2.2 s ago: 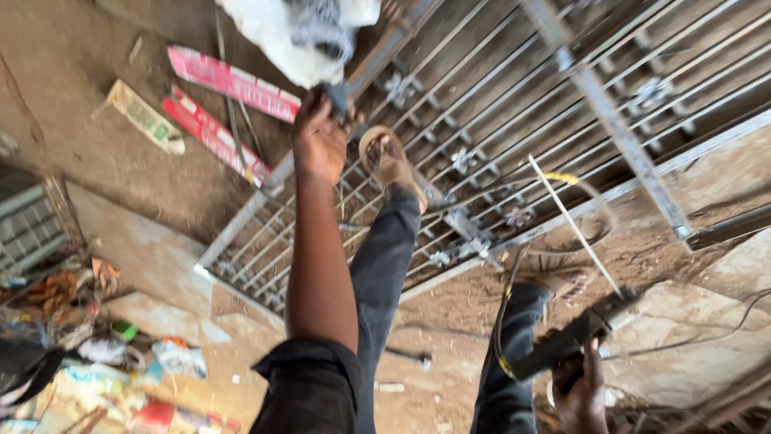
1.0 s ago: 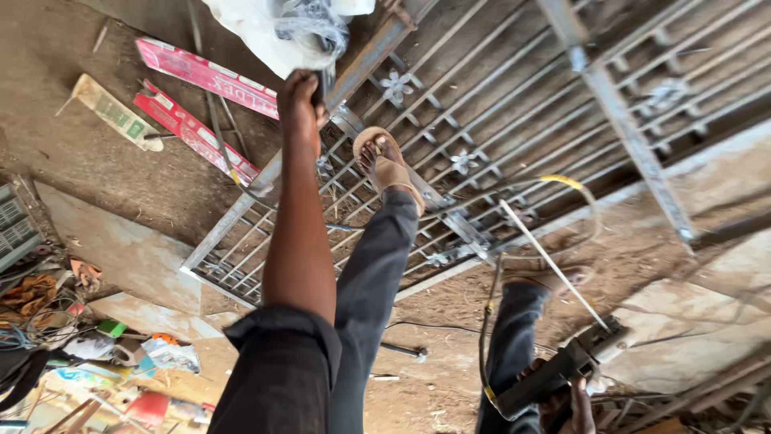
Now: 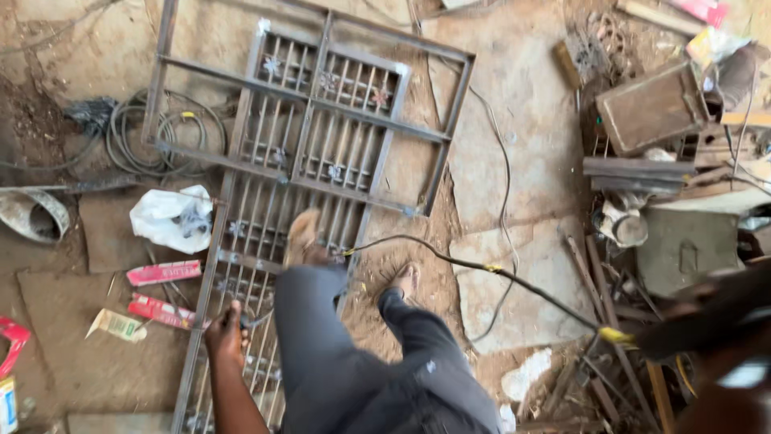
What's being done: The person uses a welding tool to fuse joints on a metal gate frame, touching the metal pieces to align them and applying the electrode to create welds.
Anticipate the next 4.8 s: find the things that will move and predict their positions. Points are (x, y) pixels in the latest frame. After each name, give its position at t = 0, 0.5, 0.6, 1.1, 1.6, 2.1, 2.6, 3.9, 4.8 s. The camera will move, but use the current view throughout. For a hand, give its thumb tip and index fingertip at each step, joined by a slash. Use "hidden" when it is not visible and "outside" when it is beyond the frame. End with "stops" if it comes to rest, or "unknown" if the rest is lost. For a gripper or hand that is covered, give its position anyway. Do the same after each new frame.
welding electrode holder with rod and cable: (711, 321) (694, 224) (665, 218) (606, 181) (557, 143) (592, 136) (630, 124) outside outside
small dark metal bracket: (237, 321) (263, 344) (264, 354) (315, 293) (342, 403) (308, 348) (301, 340) hidden (575, 119)
left hand: (236, 307)/(241, 317) (257, 322)/(265, 327) (260, 330)/(269, 336) (320, 279)/(323, 288) (331, 391)/(344, 393) (300, 339)/(308, 344) (295, 319)/(300, 323) (432, 96)/(429, 106) (560, 101)/(572, 110)
right hand: (750, 317)/(704, 291) (742, 212)/(711, 204) (696, 202)/(685, 195) (596, 180)/(619, 163) (549, 132)/(565, 120) (591, 121)/(597, 118) (635, 102)/(627, 110) outside outside

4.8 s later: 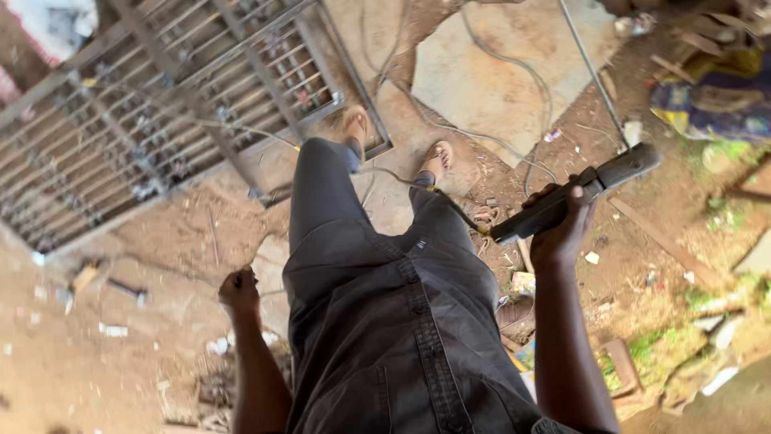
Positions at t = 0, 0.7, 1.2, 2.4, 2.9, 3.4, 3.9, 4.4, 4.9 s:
welding electrode holder with rod and cable: (576, 194) (496, 201) (443, 163) (421, 99) (424, 86) (447, 164) (466, 211) (463, 247) (448, 244)
small dark metal bracket: (239, 281) (286, 326) hidden (353, 279) (281, 240) (327, 256) (363, 237) (394, 188) (370, 213)
left hand: (246, 261)/(250, 271) (292, 312)/(296, 321) (302, 304)/(311, 311) (345, 269)/(350, 269) (275, 234)/(274, 235) (319, 244)/(321, 244) (370, 235)/(362, 231) (402, 193)/(398, 191) (377, 209)/(372, 209)
right hand: (576, 187)/(573, 176) (486, 199)/(491, 191) (432, 166)/(447, 155) (405, 99)/(419, 93) (406, 85)/(425, 83) (436, 148)/(445, 150) (461, 209)/(468, 202) (466, 245)/(458, 244) (444, 244)/(446, 235)

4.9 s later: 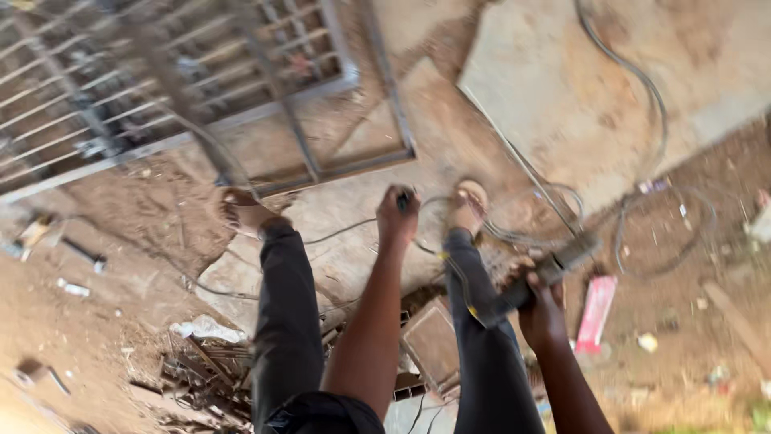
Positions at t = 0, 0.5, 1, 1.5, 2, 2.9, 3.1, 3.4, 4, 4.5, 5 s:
welding electrode holder with rod and cable: (540, 276) (580, 191) (585, 157) (578, 157) (521, 184) (514, 196) (496, 191) (486, 197) (472, 188) (474, 184) (479, 181)
small dark metal bracket: (404, 200) (410, 157) (450, 117) (494, 73) (380, 103) (388, 115) (390, 114) (390, 115) (390, 116) (386, 106) (384, 105)
left hand: (416, 195)/(407, 193) (423, 153)/(414, 149) (501, 51)/(510, 54) (501, 75)/(500, 67) (385, 101)/(383, 100) (391, 105)/(389, 110) (387, 106)/(388, 110) (388, 108)/(389, 113) (388, 108)/(388, 113) (385, 106)/(385, 107) (384, 105)/(385, 106)
right hand: (531, 275)/(536, 258) (558, 192)/(583, 183) (595, 159)/(614, 145) (585, 164)/(598, 149) (508, 184)/(538, 172) (490, 204)/(516, 194) (470, 203)/(501, 183) (461, 210)/(491, 187) (452, 198)/(476, 175) (459, 196)/(480, 169) (465, 190)/(484, 168)

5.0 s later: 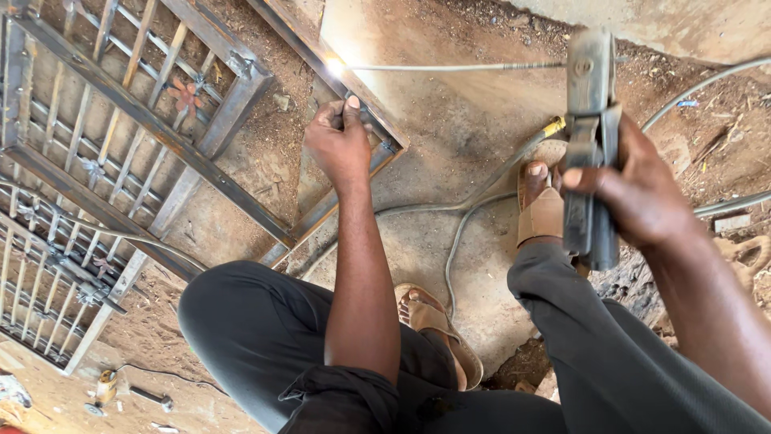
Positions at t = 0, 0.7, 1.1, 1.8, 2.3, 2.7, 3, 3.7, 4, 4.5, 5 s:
welding electrode holder with rod and cable: (592, 147) (592, 164) (621, 138) (634, 198) (638, 197) (621, 193) (625, 187) (619, 176) (614, 172) (609, 171) (606, 170)
small dark metal bracket: (351, 102) (351, 107) (354, 104) (359, 116) (357, 106) (356, 105) (353, 103) (351, 105) (349, 104) hidden hidden
left hand: (351, 103)/(354, 104) (354, 105)/(358, 113) (352, 110)/(356, 112) (357, 108)/(360, 119) (354, 107)/(360, 110) (353, 106)/(358, 109) (349, 105)/(356, 109) (347, 110)/(353, 112) (346, 109)/(352, 112) (335, 118)/(346, 134) (337, 123)/(328, 106)
right hand: (567, 180)/(589, 119) (560, 212)/(589, 136) (589, 165)/(605, 110) (589, 251)/(640, 174) (596, 251)/(639, 163) (581, 245)/(618, 160) (583, 238)/(620, 158) (577, 231)/(614, 143) (576, 226)/(606, 148) (577, 223)/(600, 145) (573, 220)/(598, 145)

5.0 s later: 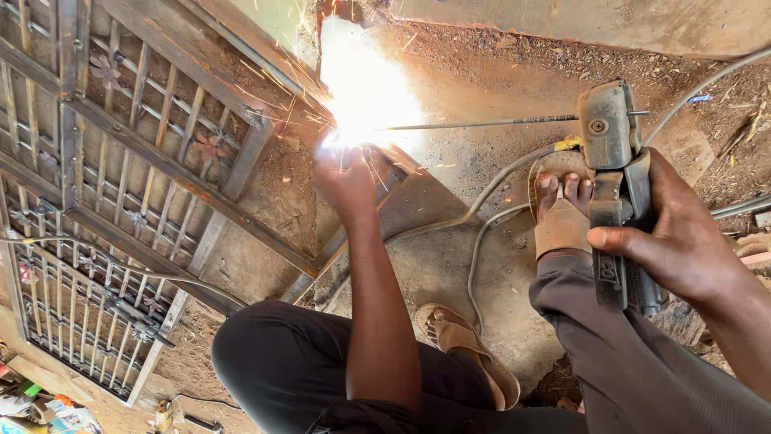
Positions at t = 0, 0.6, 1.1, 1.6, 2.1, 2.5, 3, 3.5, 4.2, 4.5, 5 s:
welding electrode holder with rod and cable: (619, 190) (642, 187) (630, 179) (632, 168) (628, 166) (608, 166) (609, 162) (607, 161) outside outside (631, 20)
small dark metal bracket: hidden (350, 134) hidden hidden hidden hidden hidden hidden (279, 132) stops
left hand: (351, 146)/(341, 130) (350, 143)/(350, 146) (312, 144)/(309, 137) (290, 142)/(306, 144) (280, 148)/(279, 140) (520, 240)/(518, 201) (587, 257)/(576, 193) (585, 263)/(576, 194) (695, 167)/(655, 113) (701, 118)/(663, 66) (669, 122)/(643, 67)
right hand: (589, 240)/(611, 165) (609, 238)/(626, 162) (606, 232)/(622, 158) (608, 221)/(620, 142) (603, 219)/(622, 145) (586, 211)/(598, 139) (578, 207)/(597, 129) (582, 202)/(593, 128) (629, 66)/outside (607, 67)/outside (591, 63)/outside

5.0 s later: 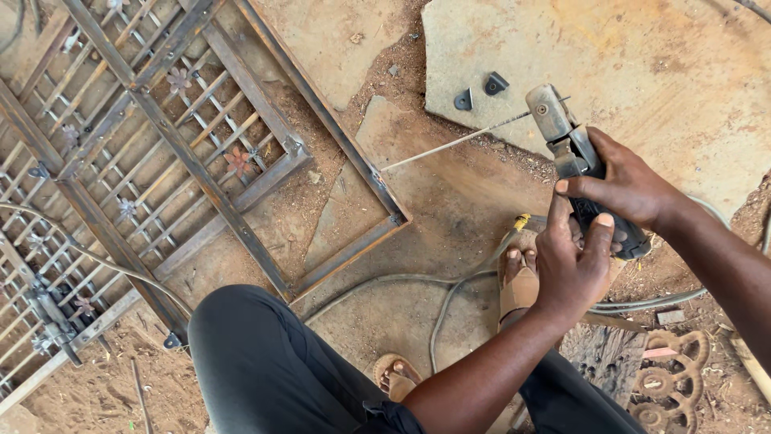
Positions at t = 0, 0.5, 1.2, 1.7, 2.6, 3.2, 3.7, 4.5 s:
welding electrode holder with rod and cable: (581, 166) (580, 168) (584, 168) (583, 168) (585, 173) (591, 178) (586, 182) (641, 164)
left hand: (608, 217)/(590, 190) (605, 216)/(590, 197) (611, 216)/(588, 186) (610, 217)/(592, 201) (611, 221)/(593, 205) (621, 236)/(595, 201) (613, 231)/(596, 212) (590, 226)/(589, 208)
right hand: (561, 188)/(563, 149) (558, 184)/(558, 154) (568, 184)/(563, 153) (564, 186)/(561, 155) (564, 190)/(562, 157) (573, 197)/(568, 167) (570, 199)/(564, 169) (609, 178)/(637, 139)

